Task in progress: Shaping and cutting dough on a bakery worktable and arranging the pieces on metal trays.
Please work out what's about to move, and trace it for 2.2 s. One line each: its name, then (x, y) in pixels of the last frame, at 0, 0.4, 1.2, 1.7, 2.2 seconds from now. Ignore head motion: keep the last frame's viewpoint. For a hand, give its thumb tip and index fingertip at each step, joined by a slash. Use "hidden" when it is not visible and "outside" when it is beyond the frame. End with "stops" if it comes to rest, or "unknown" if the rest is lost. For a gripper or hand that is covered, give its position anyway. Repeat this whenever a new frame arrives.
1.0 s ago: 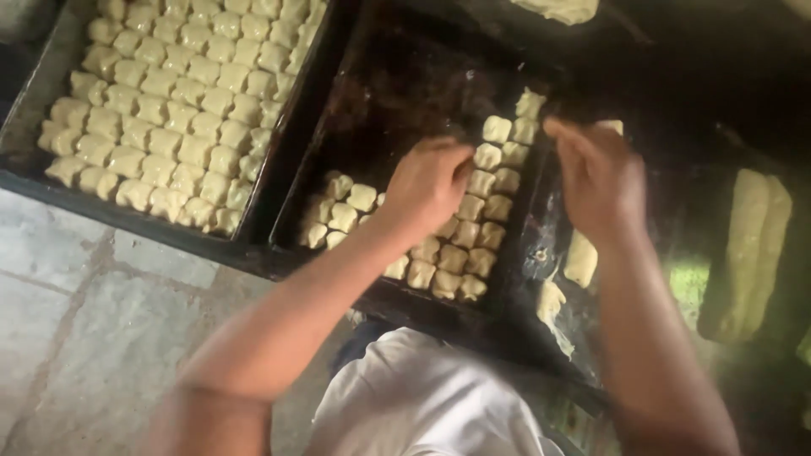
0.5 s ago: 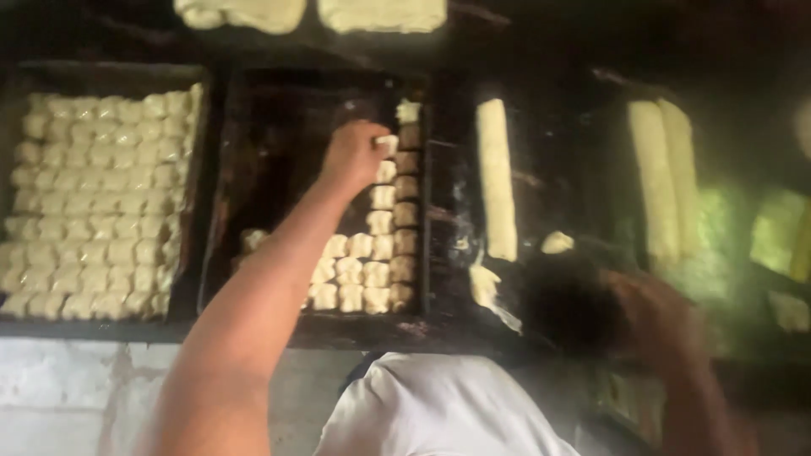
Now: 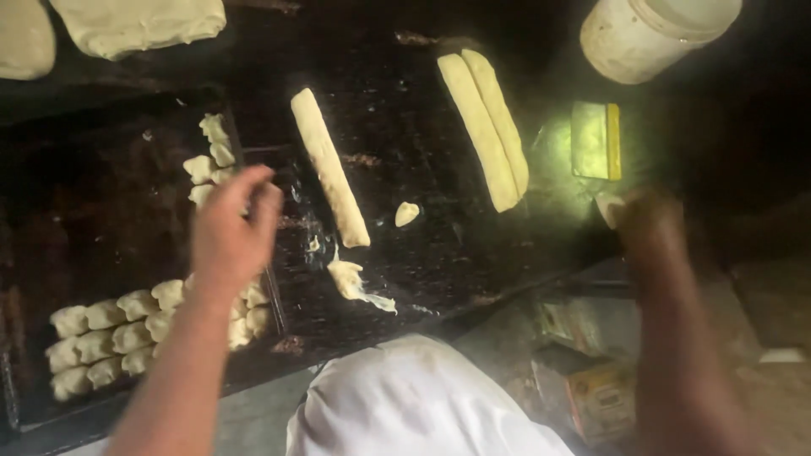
pale dough scrap: (611, 209) (365, 271) (277, 289) (279, 307) (275, 321)
left hand: (272, 194)/(261, 172) (374, 278)/(380, 265) (300, 291)/(316, 276) (278, 295)/(289, 284) (296, 309)/(290, 319)
right hand: (615, 214)/(623, 211) (404, 261)/(399, 249) (323, 277)/(317, 258) (327, 283)/(326, 271) (368, 311)/(366, 297)

